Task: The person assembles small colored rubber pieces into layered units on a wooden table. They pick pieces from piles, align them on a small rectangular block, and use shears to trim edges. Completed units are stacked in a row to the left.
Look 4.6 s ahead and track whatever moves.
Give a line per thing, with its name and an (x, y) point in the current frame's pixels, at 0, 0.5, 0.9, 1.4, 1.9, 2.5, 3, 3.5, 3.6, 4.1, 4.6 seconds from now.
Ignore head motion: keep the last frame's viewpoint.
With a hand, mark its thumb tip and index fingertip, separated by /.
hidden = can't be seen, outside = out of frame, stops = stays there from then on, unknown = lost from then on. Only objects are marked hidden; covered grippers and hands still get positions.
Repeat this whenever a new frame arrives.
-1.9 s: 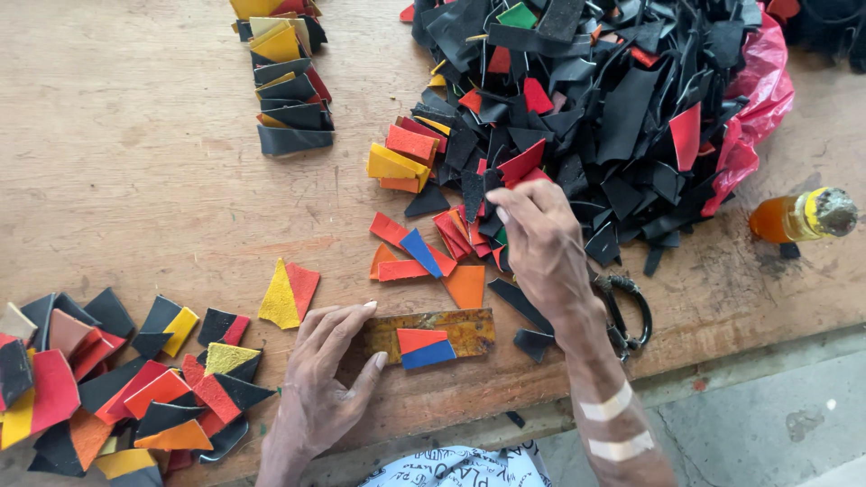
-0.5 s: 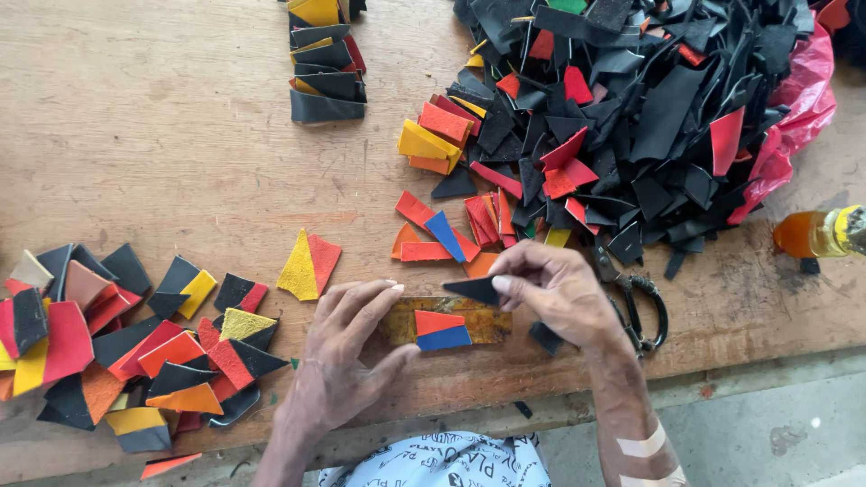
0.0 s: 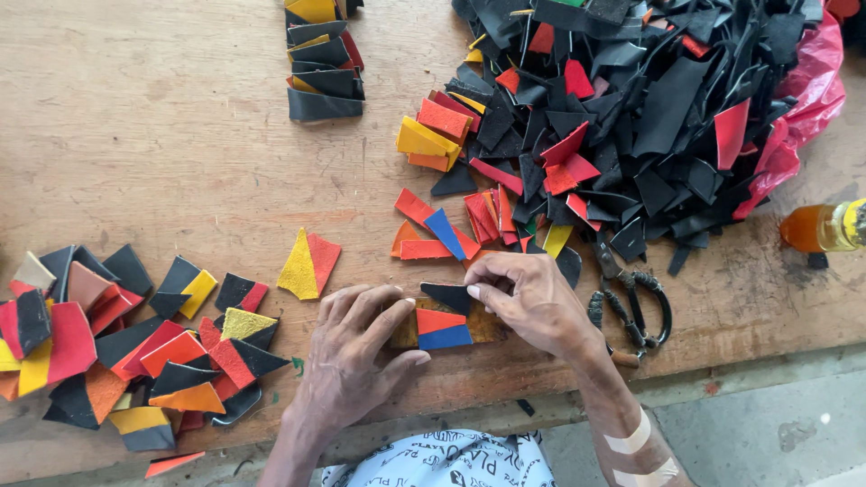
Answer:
left hand: (424, 361)/(408, 302) (414, 359)/(408, 299) (418, 353)/(407, 297) (424, 358)/(405, 297) (421, 359)/(413, 313) (409, 343)/(390, 289) (400, 330)/(392, 293) stops
right hand: (473, 289)/(475, 286) (466, 291)/(469, 281) (466, 286)/(470, 279) (465, 289)/(469, 284) (464, 290)/(470, 284) (538, 260)/(538, 258) (517, 183)/(530, 157) (504, 122)/(528, 88) (517, 126)/(533, 98) (530, 136)/(528, 110) (568, 150)/(577, 111)

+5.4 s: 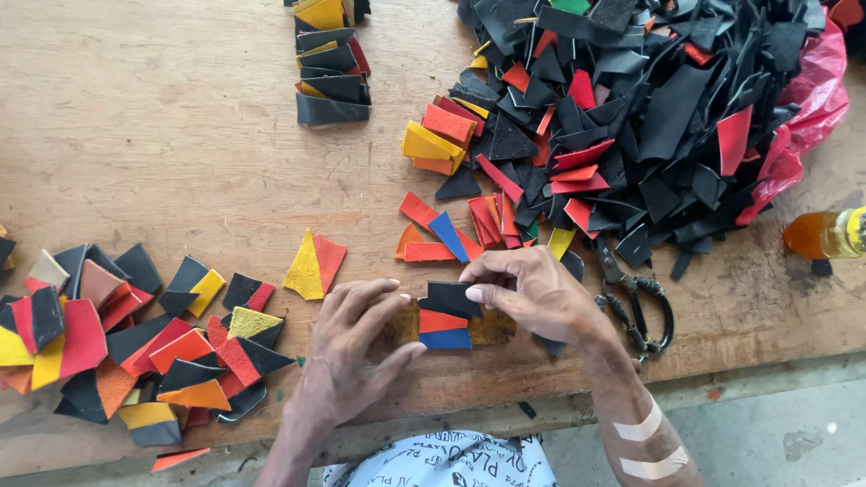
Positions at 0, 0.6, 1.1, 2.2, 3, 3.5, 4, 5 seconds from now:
black triangular rubber piece: (441, 307) (480, 254) stops
black four-sided rubber piece: (453, 298) (486, 243) (447, 297) stops
left hand: (419, 351)/(405, 299) (424, 355)/(422, 322) (425, 355)/(423, 320) (427, 354)/(414, 297) (348, 307)/(335, 281) (356, 307)/(348, 287) (357, 307)/(351, 287) (405, 323)/(388, 300)
right hand: (471, 294)/(468, 284) (498, 249)/(502, 238) (456, 292)/(460, 282) (452, 294)/(457, 283) (557, 272)/(554, 259) (542, 283)/(544, 270) (542, 283)/(544, 270) (466, 300)/(464, 278)

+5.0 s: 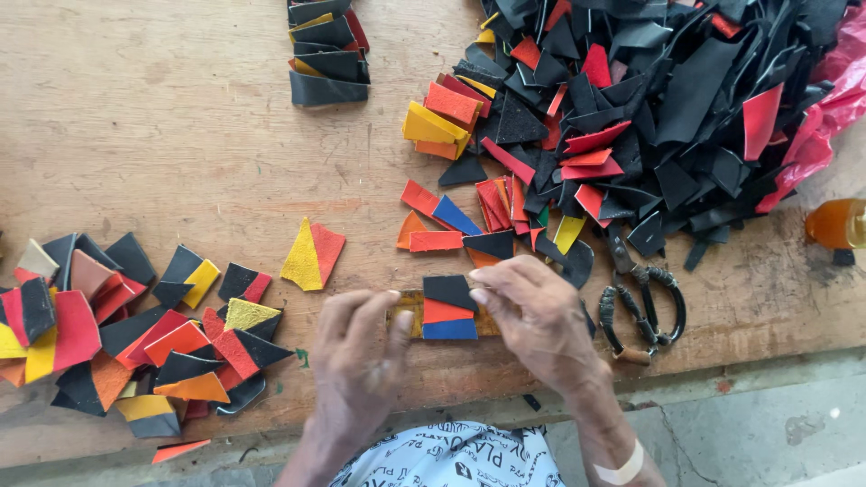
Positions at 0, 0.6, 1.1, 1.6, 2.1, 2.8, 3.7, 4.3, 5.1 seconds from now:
blue and red rubber pair: (449, 321) (446, 329) (397, 290) (400, 296) (320, 97) (320, 79) stops
black four-sided rubber piece: (449, 291) (456, 277) (455, 321) (399, 308) (312, 84) (332, 101) stops
yellow and red rubber pair: (313, 254) (313, 254) (313, 254) (313, 254) (313, 254) (310, 267) (458, 314) (469, 323) (458, 310)
left hand: (408, 316)/(392, 292) (449, 348)/(427, 307) (400, 311)/(398, 281) (389, 310)/(392, 286) (337, 302)/(326, 288) (283, 299)/(268, 287) (424, 337)/(416, 294) (424, 337)/(427, 295) (421, 368)/(425, 304)
right hand: (472, 293)/(471, 271) (462, 292)/(468, 280) (473, 323)/(467, 292) (406, 316)/(400, 263) (324, 112)/(330, 91) (314, 281)/(287, 254) (467, 331)/(467, 277) (472, 356)/(477, 299) (474, 375)/(442, 369)

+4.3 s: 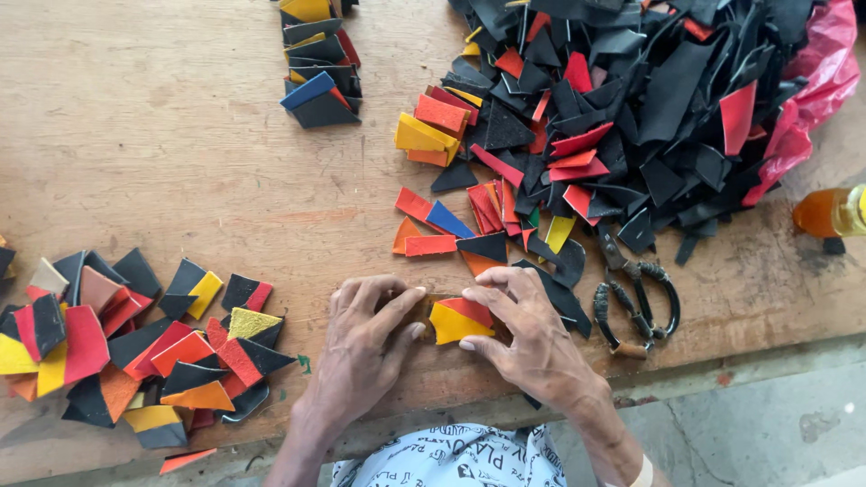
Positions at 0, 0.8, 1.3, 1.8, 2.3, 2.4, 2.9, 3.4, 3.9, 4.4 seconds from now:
yellow and red rubber pair: (461, 319) (450, 306) (451, 330) stops
long tapered black rubber strip: (558, 296) (558, 296) (558, 296) (558, 296) (558, 296) (558, 296) (558, 296) (561, 294) (446, 294) (484, 274)
left hand: (418, 332)/(419, 293) (416, 363)/(418, 301) (411, 357)/(406, 288) (411, 354)/(406, 286) (411, 355)/(404, 288) (408, 354)/(405, 289) (448, 366)/(444, 309) (446, 368)/(436, 300) (398, 346)/(395, 299) (400, 349)/(396, 295)
right hand: (465, 349)/(467, 294) (467, 368)/(436, 362) (469, 358)/(460, 295) (463, 362)/(468, 291) (483, 364)/(494, 288) (503, 338)/(513, 284) (602, 290)/(608, 270) (575, 310)/(577, 294) (461, 289)/(458, 279) (508, 269)/(504, 259)

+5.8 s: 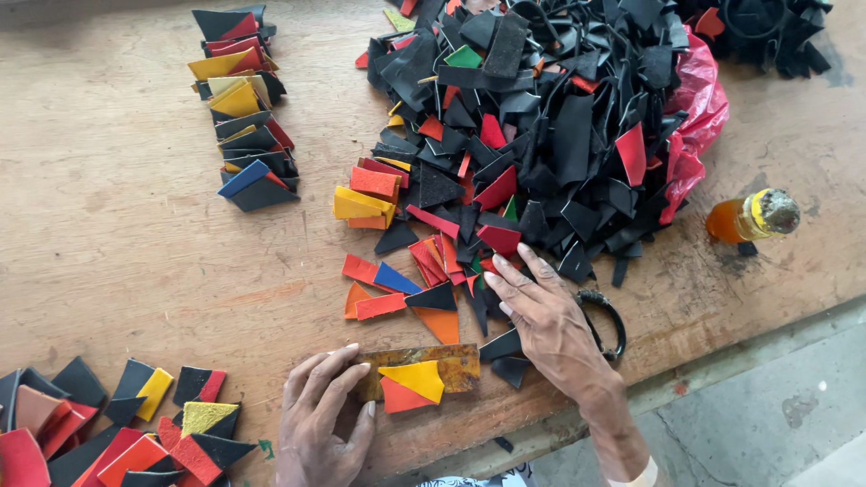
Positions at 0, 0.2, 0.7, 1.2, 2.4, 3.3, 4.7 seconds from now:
short black rubber strip: hidden hidden hidden hidden hidden (564, 281) (406, 357)
right hand: (504, 305)/(488, 274) (506, 315)/(487, 293) (603, 273)/(600, 254) (558, 284)/(566, 261) (596, 267)/(621, 235) (576, 262)/(586, 252) (429, 330)/(425, 319)

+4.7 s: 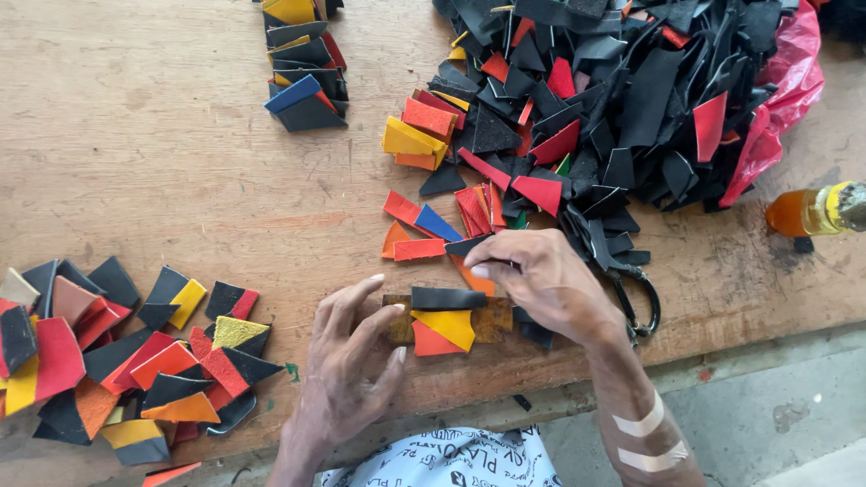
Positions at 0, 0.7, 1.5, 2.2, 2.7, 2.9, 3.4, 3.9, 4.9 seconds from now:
yellow and red rubber pair: (442, 331) (449, 337) (382, 295) (296, 113) (297, 108) (283, 110) (295, 110) stops
short black rubber strip: (448, 298) (452, 288) (381, 326) (275, 140) (287, 141) (268, 141) (276, 151) stops
pale yellow and black rubber pair: (241, 335) (241, 335) (241, 335) (241, 335) (241, 335) (241, 335) (241, 335) (240, 322) (416, 284)
left hand: (397, 357)/(394, 310) (432, 347)/(414, 338) (378, 288)/(387, 262) (336, 290)/(305, 249) (350, 308)/(343, 273) (344, 356)/(339, 336) (252, 358)/(240, 352) (247, 355)/(197, 322) (287, 344)/(269, 325)
right hand: (476, 274)/(472, 261) (472, 298)/(473, 280) (404, 309)/(391, 268) (300, 144)/(306, 102) (309, 129)/(296, 79) (295, 157)/(279, 103) (260, 315)/(253, 303) (260, 319)/(245, 314) (424, 284)/(420, 273)

